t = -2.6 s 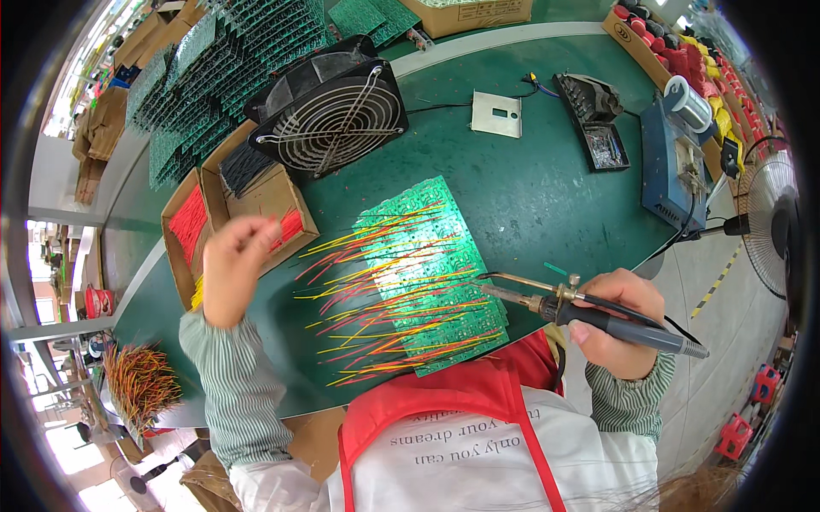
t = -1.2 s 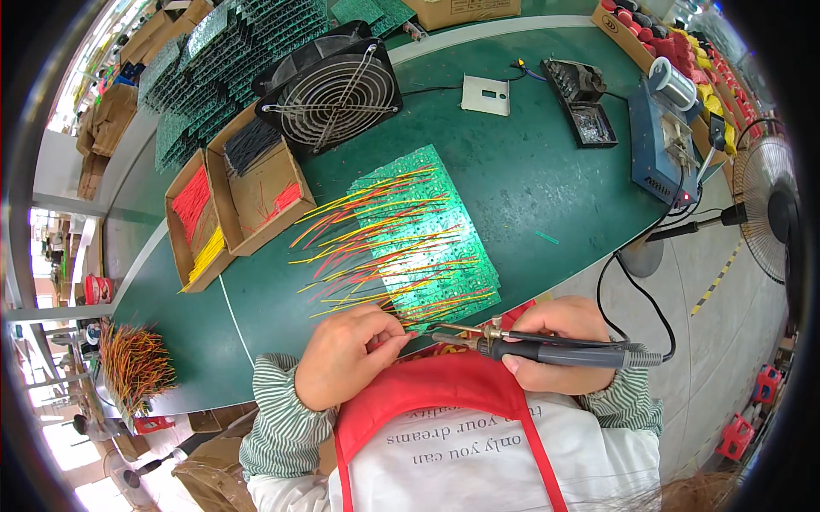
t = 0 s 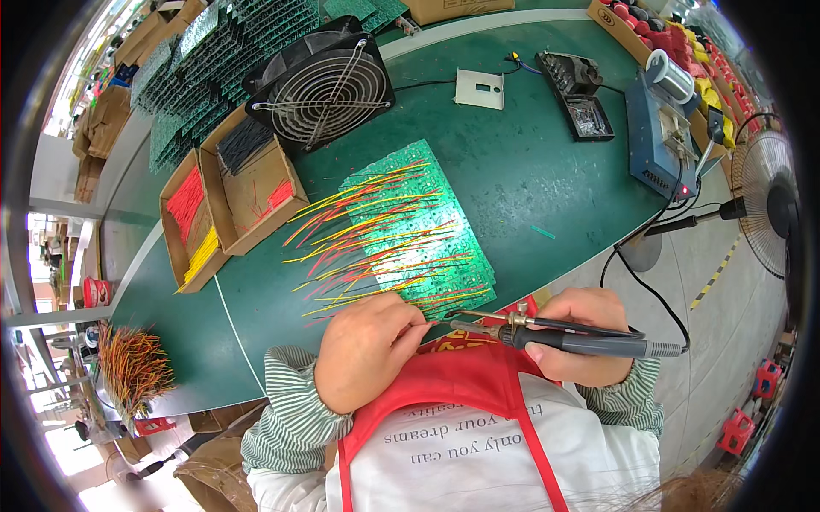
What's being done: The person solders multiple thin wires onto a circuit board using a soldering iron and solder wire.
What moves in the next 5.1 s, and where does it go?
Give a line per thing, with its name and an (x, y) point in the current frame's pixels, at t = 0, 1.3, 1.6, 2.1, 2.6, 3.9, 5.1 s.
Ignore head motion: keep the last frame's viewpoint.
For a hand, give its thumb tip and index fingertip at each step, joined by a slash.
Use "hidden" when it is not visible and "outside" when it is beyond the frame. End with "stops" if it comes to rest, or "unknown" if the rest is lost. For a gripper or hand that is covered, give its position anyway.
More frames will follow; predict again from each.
grey soldering iron with solder feeder: (564, 340) (580, 332) (589, 331) (604, 327) (609, 323) (552, 302) (572, 260)
left hand: (420, 330)/(414, 326) (444, 318)/(437, 316) (444, 320)/(437, 316) (467, 312)/(462, 306) (460, 309)/(456, 304) (406, 300)/(401, 296) (276, 188)/(272, 191)
right hand: (532, 349)/(542, 330) (552, 339)/(563, 319) (560, 336)/(571, 319) (575, 332)/(589, 314) (580, 328)/(593, 309) (519, 310)/(531, 290) (549, 272)/(559, 252)

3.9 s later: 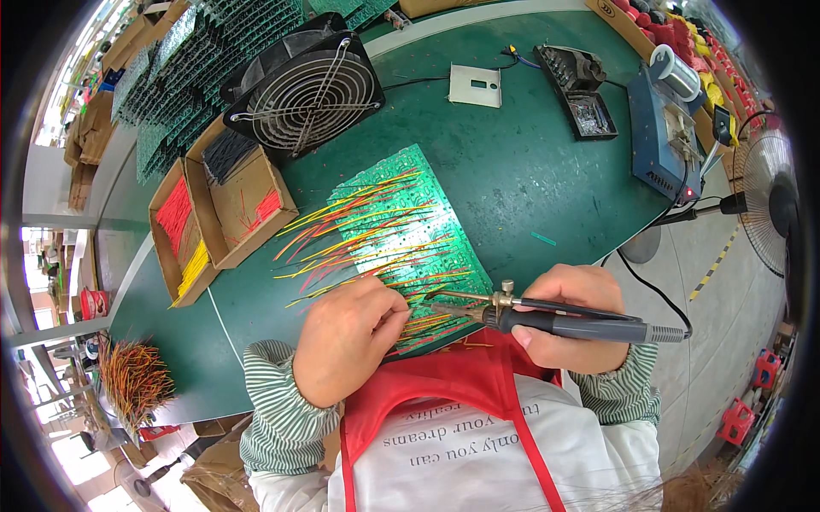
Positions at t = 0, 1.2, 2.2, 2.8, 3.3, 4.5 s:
grey soldering iron with solder feeder: (553, 323) (575, 278) (576, 315) (591, 313) (597, 308) (616, 278)
left hand: (402, 316)/(397, 312) (264, 197)/(260, 199) (427, 303)/(418, 300) (425, 299)/(415, 296) (452, 293)/(440, 290) (328, 210)/(324, 206)
right hand: (519, 331)/(532, 311) (550, 291)/(562, 268) (545, 320)/(556, 305) (557, 319)/(571, 301) (566, 311)/(579, 296) (589, 284)/(596, 266)

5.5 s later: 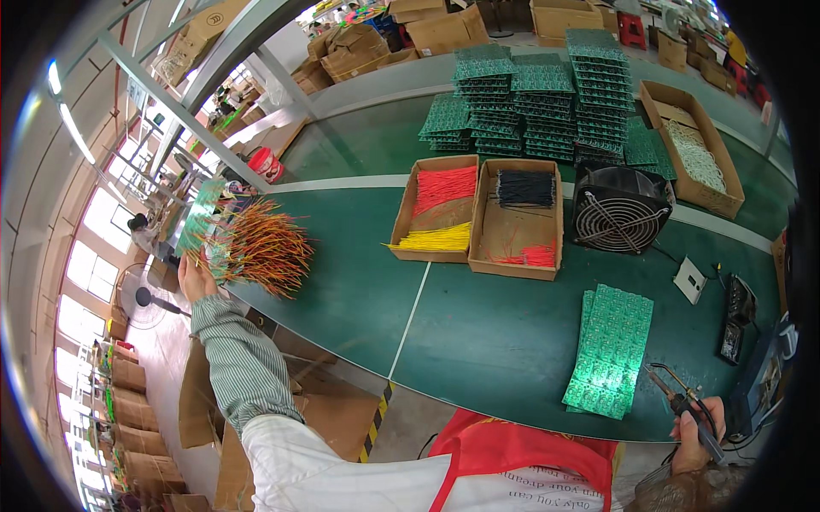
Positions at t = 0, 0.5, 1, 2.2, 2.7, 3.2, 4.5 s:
grey soldering iron with solder feeder: (687, 412) (686, 406) (690, 399) (691, 401) (689, 396) (676, 390) (649, 375)
green circuit board panel with red and yellow wires: (202, 224) (219, 244) (228, 241) stops
bunch of red wires: hidden hidden hidden (413, 183) (463, 207) (570, 336) (603, 296)
left hand: (192, 254)/(191, 249) (213, 269)/(211, 265) (437, 215)/(434, 205) (434, 192)/(433, 189) (474, 213)/(477, 208) (577, 343)/(577, 338) (605, 300)/(598, 297)
right hand: (690, 412)/(696, 409) (689, 403)/(695, 400) (681, 398)/(689, 391) (683, 398)/(690, 392) (689, 393)/(694, 392) (660, 387)/(674, 374) (639, 386)/(658, 361)

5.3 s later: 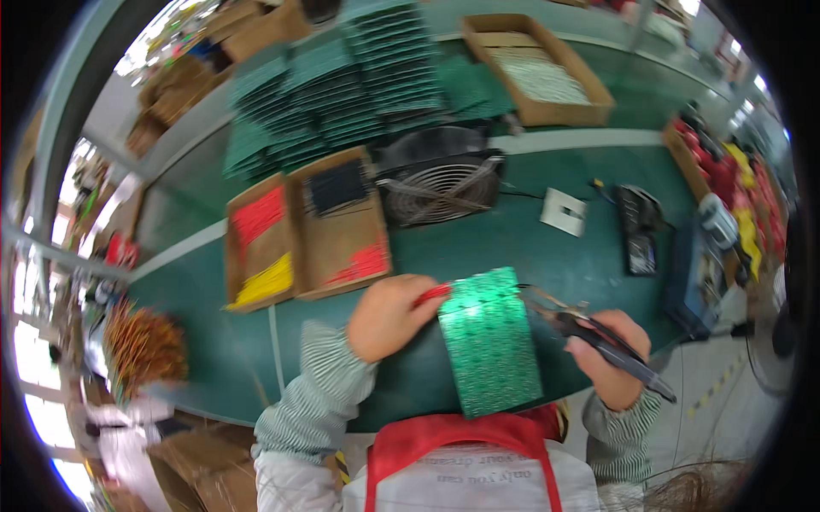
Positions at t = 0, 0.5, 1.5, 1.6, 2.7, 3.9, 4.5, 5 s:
grey soldering iron with solder feeder: (600, 346) (570, 329) (576, 321) (579, 321) (582, 316) (571, 318) (589, 320) (596, 319)
bunch of red wires: (430, 296) (432, 296) (424, 299) (418, 295) (453, 292) (449, 291) (440, 277) (473, 285)
left hand: (442, 303)/(439, 293) (442, 305)/(433, 299) (431, 298)/(423, 293) (422, 292)/(416, 288) (462, 301)/(456, 295) (456, 301)/(451, 293) (444, 283)/(441, 274) (479, 293)/(474, 284)
right hand: (572, 347)/(583, 327) (542, 329)/(549, 316) (546, 323)/(554, 309) (548, 323)/(555, 310) (556, 318)/(562, 305) (544, 320)/(552, 307) (563, 320)/(570, 307) (571, 318)/(576, 307)

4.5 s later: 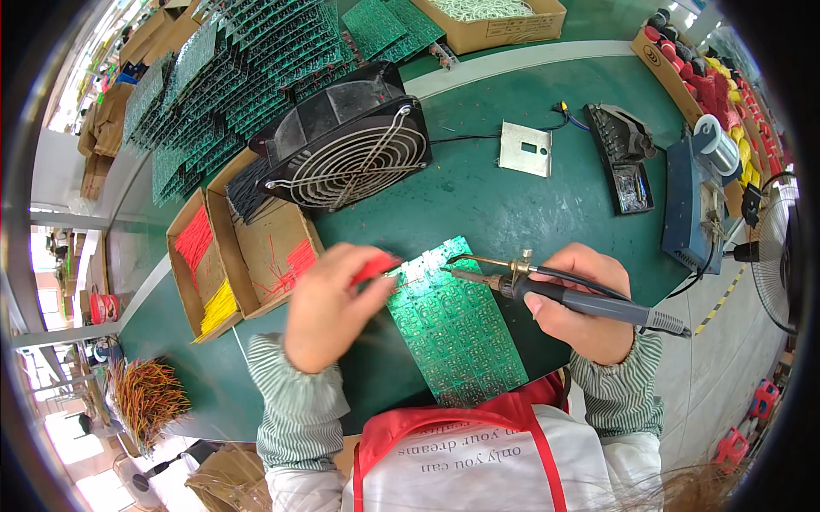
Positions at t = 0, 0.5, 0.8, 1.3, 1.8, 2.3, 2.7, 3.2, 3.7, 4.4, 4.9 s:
grey soldering iron with solder feeder: (566, 298) (577, 294) (571, 290) (584, 290) (592, 288) (592, 282) (594, 308) (541, 341) (539, 336) (560, 335) (565, 330)
bunch of red wires: (375, 269) (419, 267) (420, 266) (406, 264) (438, 257) (440, 257) (333, 241) (384, 322) (386, 323) (411, 315) (409, 314)
left hand: (382, 275)/(377, 264) (428, 274)/(420, 265) (429, 276)/(420, 266) (407, 267)/(402, 258) (446, 264)/(435, 256) (447, 266)/(438, 257) (348, 252)/(345, 244) (399, 325)/(391, 321) (399, 327)/(391, 322) (422, 320)/(414, 310) (419, 319)/(411, 313)
right hand: (533, 303)/(540, 283) (543, 298)/(549, 281) (536, 293)/(542, 277) (552, 295)/(560, 278) (563, 291)/(571, 275) (562, 288)/(569, 271) (565, 311)/(573, 292) (506, 347)/(516, 331) (506, 343)/(515, 327) (530, 338)/(539, 320) (535, 336)/(544, 317)

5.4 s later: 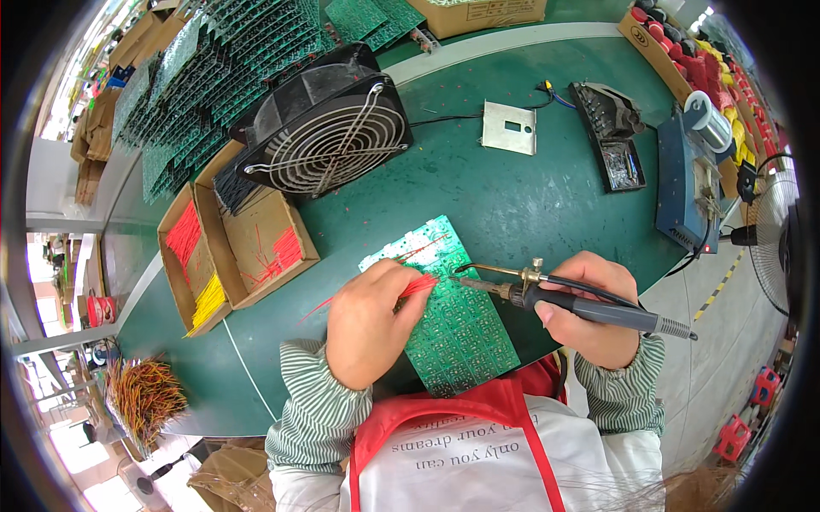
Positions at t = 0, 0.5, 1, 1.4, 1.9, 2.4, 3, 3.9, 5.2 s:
grey soldering iron with solder feeder: (574, 306) (575, 300) (594, 297) (592, 295) (602, 311) (541, 351) (544, 346) (562, 342) (582, 334)
bunch of red wires: (418, 285) (422, 281) (436, 277) (446, 270) (416, 272) (386, 333) (390, 333) (416, 323) (435, 313)
left hand: (423, 292)/(417, 284) (429, 287)/(422, 282) (434, 280)/(425, 273) (454, 275)/(442, 269) (405, 272)/(402, 266) (401, 338)/(392, 332) (403, 339)/(394, 330) (424, 328)/(416, 321) (444, 320)/(435, 314)
right hand: (543, 309)/(552, 290) (544, 305)/(553, 285) (564, 302)/(572, 284) (563, 297)/(570, 280) (572, 315)/(582, 297) (508, 358)/(520, 341) (512, 353)/(525, 337) (530, 348)/(539, 329) (553, 338)/(563, 319)

